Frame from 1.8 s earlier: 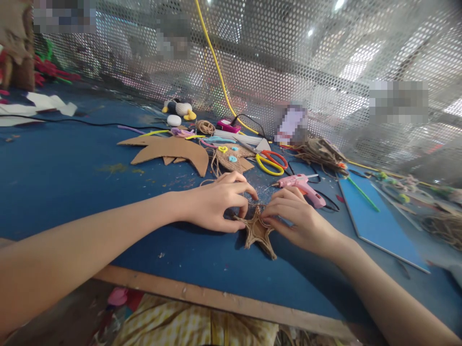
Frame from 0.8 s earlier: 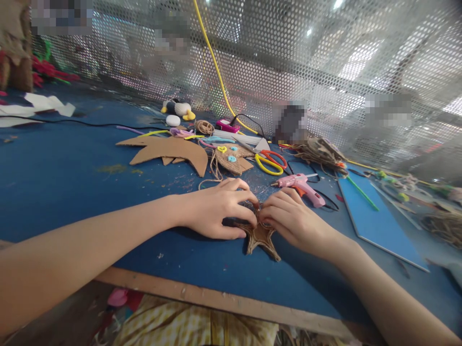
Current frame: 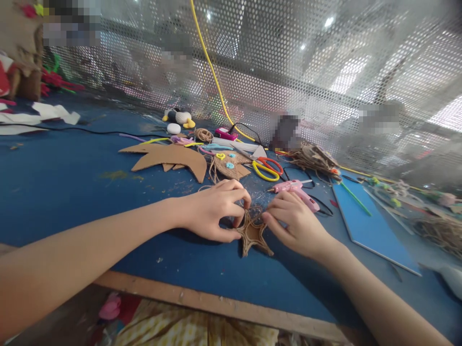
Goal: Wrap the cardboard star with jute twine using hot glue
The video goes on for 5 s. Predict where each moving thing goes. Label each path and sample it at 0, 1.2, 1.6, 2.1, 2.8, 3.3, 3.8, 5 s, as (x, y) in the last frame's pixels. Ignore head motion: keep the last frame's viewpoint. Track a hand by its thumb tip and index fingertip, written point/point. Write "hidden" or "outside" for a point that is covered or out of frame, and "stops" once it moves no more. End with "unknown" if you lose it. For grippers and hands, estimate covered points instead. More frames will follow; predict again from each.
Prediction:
twine-covered cardboard star: (253, 235) (249, 234) (249, 228) stops
pink hot glue gun: (295, 190) (295, 190) (295, 190) (292, 188) (298, 175) (282, 185) (273, 192) (281, 189)
jute twine strand: (206, 186) (203, 187) (203, 187) (247, 194) (246, 190) (246, 194) (247, 193) (247, 197)
left hand: (238, 233)/(235, 228) (241, 215)/(242, 215) (240, 210)/(240, 210) (243, 208)/(240, 207) (242, 205)/(238, 202) (243, 208)/(239, 206) (244, 208)/(239, 207) (244, 213)/(241, 212)
right hand: (264, 215)/(269, 226) (267, 237)/(262, 228) (262, 234)/(267, 232) (292, 192)/(302, 197) (308, 182)/(308, 172) (282, 195)/(291, 195) (280, 199)/(284, 201) (289, 193)/(288, 191)

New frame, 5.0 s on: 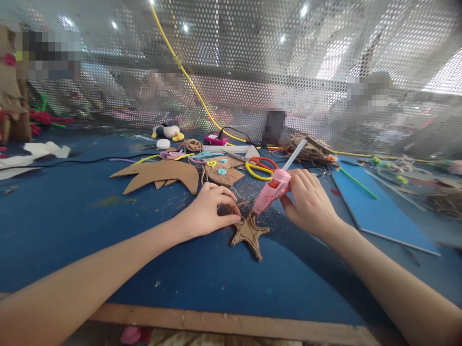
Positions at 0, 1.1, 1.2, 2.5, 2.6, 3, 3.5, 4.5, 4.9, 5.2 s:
pink hot glue gun: (274, 189) (294, 186) stops
jute twine strand: (242, 203) (194, 202) (236, 197) (196, 200) (196, 199) (196, 200) (196, 200) (203, 183) stops
left hand: (241, 220)/(238, 219) (233, 217)/(241, 217) (227, 219)/(237, 217) (240, 240)/(239, 230) (242, 240)/(244, 228) (242, 239)/(250, 232) (241, 233)/(248, 227) (240, 234)/(250, 216) (237, 230)/(239, 223) (233, 230)/(233, 229)
right hand: (284, 191)/(282, 189) (258, 220)/(241, 206) (259, 220)/(244, 207) (258, 216)/(256, 220) (259, 217)/(256, 220) (259, 217)/(255, 221) (258, 218)/(254, 221) (261, 225)/(255, 229) (262, 225)/(251, 222) (261, 223)/(252, 224)

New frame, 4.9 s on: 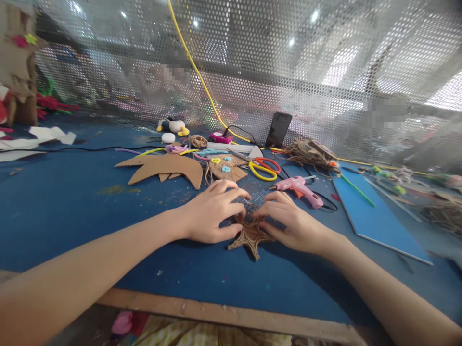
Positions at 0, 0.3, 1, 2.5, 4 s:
pink hot glue gun: (298, 187) (298, 187) (298, 187) (294, 185) (269, 198)
jute twine strand: (208, 179) (208, 179) (201, 194) (243, 207) (243, 203)
left hand: (239, 226)/(241, 220) (235, 226)/(235, 225) (242, 222)/(246, 222) (235, 213)/(233, 217) (235, 211)/(234, 214)
right hand: (264, 222)/(253, 219) (263, 221)/(254, 221) (262, 227)/(251, 223) (293, 191)/(304, 191) (276, 200)/(278, 203)

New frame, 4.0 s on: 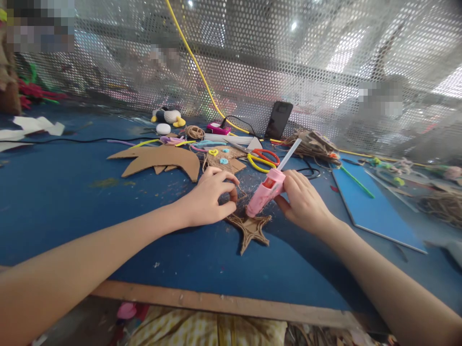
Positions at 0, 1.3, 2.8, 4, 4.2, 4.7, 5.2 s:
pink hot glue gun: (267, 190) (272, 189) (282, 171) (295, 181) stops
jute twine strand: (240, 195) (242, 198) (242, 198) (202, 185) stops
left hand: (232, 204)/(232, 206) (233, 204)/(232, 207) (236, 204)/(233, 208) (236, 222)/(238, 221) (240, 224)/(240, 224) stops
right hand: (275, 192)/(277, 195) (282, 184)/(281, 188) (289, 181)/(294, 181) (258, 216)/(254, 217) (259, 216)/(257, 217) (256, 220)/(252, 221) (255, 219)/(251, 223)

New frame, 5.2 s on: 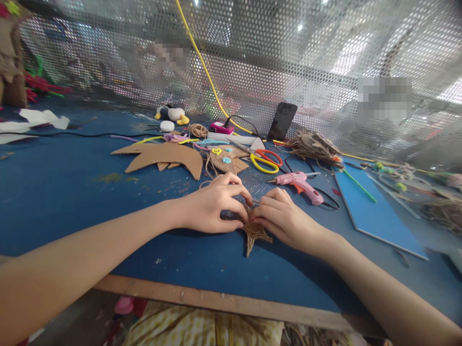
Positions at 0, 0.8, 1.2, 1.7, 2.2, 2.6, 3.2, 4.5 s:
jute twine strand: (204, 183) (204, 183) (204, 182) (204, 182) (204, 182) (204, 183) (204, 182) (208, 168)
left hand: (242, 223)/(245, 225) (242, 224)/(244, 223) (243, 231)/(239, 227) (240, 221)/(241, 219) (241, 225)/(241, 220) (242, 226)/(249, 227) (242, 230)/(235, 226) (241, 205)/(245, 209)

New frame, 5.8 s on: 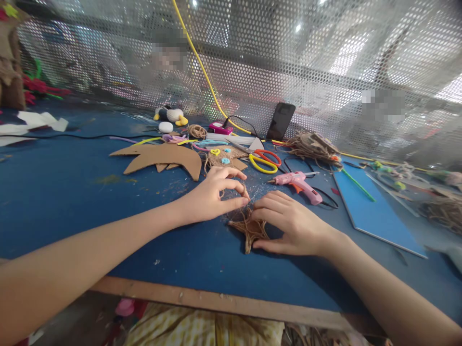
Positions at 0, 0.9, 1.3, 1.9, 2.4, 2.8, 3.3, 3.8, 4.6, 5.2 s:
twine-covered cardboard star: (253, 229) (249, 209) (249, 209) (248, 212) stops
pink hot glue gun: (297, 183) (297, 183) (297, 183) (297, 183) (297, 183) (297, 183) (293, 179) (292, 174) (277, 185) (272, 186)
jute twine strand: (245, 195) (246, 188) (246, 187) (244, 184) (243, 186) (243, 185) (243, 187) (243, 186) (243, 194) (244, 195)
left hand: (247, 201)/(243, 202) (244, 202)/(242, 201) (243, 201)/(242, 202) (241, 198)/(241, 202) (240, 199)/(241, 201) stops
right hand: (253, 245)/(252, 225) (256, 220)/(252, 217) (256, 221)/(250, 219) (255, 220)/(243, 215) (255, 222)/(246, 213) (256, 219)/(247, 212) (292, 186)/(304, 189) (296, 181)/(305, 178) (283, 188)/(282, 183) (280, 186)/(277, 184)

